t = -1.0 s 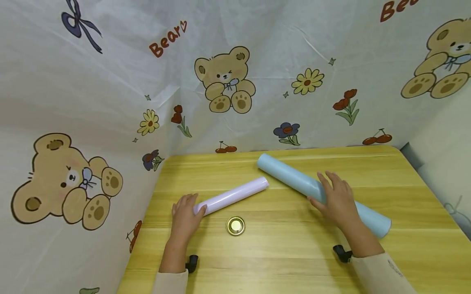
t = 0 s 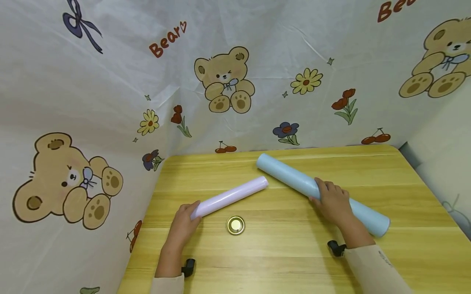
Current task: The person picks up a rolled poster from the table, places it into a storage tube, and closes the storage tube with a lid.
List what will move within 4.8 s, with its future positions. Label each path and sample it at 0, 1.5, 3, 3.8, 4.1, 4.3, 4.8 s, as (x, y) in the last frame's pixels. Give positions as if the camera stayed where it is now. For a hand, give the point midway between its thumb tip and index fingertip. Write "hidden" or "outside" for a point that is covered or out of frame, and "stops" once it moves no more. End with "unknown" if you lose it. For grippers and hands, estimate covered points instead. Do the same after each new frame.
lavender rolled poster: (230, 197) (222, 190) (214, 187) (215, 190) (217, 191) stops
light blue storage tube: (318, 191) (318, 191) (326, 188) (337, 182) (341, 183) stops
left hand: (202, 210) (189, 198) (174, 197) stops
right hand: (317, 189) (317, 191) (327, 189) (336, 185) (337, 186) stops

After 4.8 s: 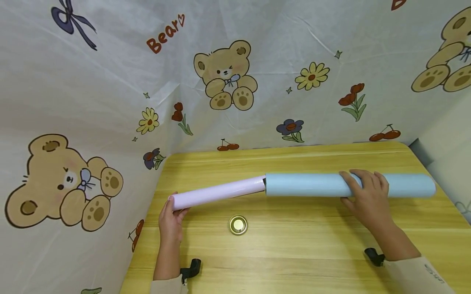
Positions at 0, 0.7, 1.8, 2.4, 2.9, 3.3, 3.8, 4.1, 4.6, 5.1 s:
lavender rolled poster: (219, 193) (220, 194) (221, 196) (224, 196) (226, 195) (229, 195) (231, 195) (233, 195) (237, 195) (240, 195)
light blue storage tube: (350, 185) (350, 186) (347, 187) (347, 188) (347, 188) (345, 188) (344, 189) stops
left hand: (176, 195) (176, 195) (177, 195) (180, 196) (182, 196) (185, 196) (187, 195) (190, 195) (194, 195) (197, 196)

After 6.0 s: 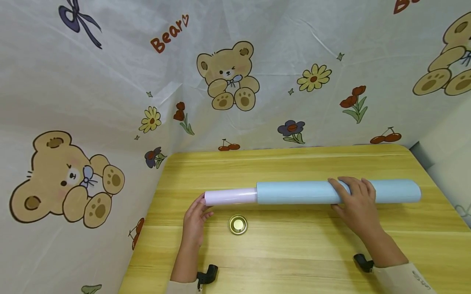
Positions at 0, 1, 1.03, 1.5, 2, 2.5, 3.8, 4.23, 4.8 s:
light blue storage tube: (339, 192) (335, 193) (335, 193) (334, 193) (334, 194) (333, 194) (332, 194) stops
left hand: (208, 197) (212, 197) (212, 197) (215, 198) (217, 198) (219, 199) (224, 199) (225, 199) (228, 200)

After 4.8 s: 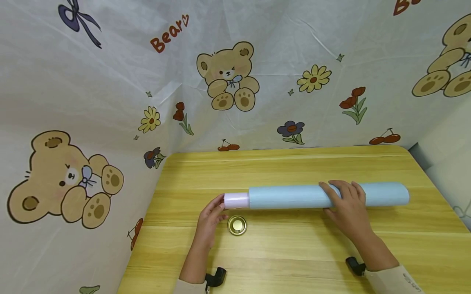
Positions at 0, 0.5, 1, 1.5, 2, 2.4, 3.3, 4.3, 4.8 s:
left hand: (227, 200) (230, 201) (233, 201) (235, 202) (239, 202) (242, 203) (245, 204) (244, 205) (244, 212)

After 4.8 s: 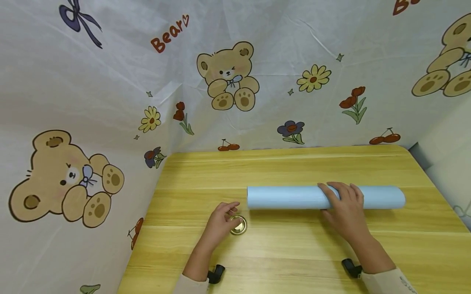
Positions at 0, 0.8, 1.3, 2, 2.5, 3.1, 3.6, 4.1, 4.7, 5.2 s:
light blue storage tube: (326, 198) (328, 196) (328, 196) (327, 195) (327, 196) (324, 197) (321, 199) (319, 200) (315, 202) (308, 204)
round gold metal lid: (238, 225) (238, 224) (237, 222) (237, 214) (239, 209) (238, 205) (239, 203) (239, 203) (237, 204) hidden
left hand: (244, 212) (244, 223) (245, 222) (244, 213) (243, 209) (241, 204) (242, 202) (242, 201) (240, 200) (240, 196)
right hand: (325, 200) (327, 198) (327, 198) (326, 198) (326, 200) (323, 201) (321, 202) (319, 203) (315, 205) (309, 207)

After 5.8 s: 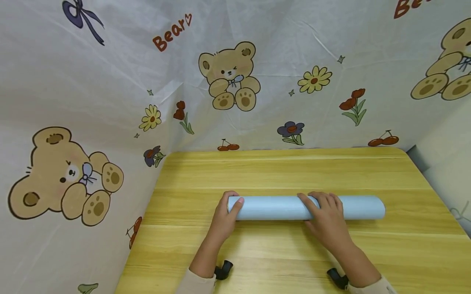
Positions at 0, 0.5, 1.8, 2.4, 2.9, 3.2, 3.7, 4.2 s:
light blue storage tube: (306, 207) (304, 208) (286, 202) (277, 199) (280, 200) (279, 201) (276, 200) (276, 200)
left hand: (244, 198) (240, 198) (225, 197) (216, 196) (215, 197) (211, 196) (211, 195) (212, 200)
right hand: (305, 211) (303, 211) (301, 202) (334, 189) (354, 191) (351, 194) (345, 195) (342, 196)

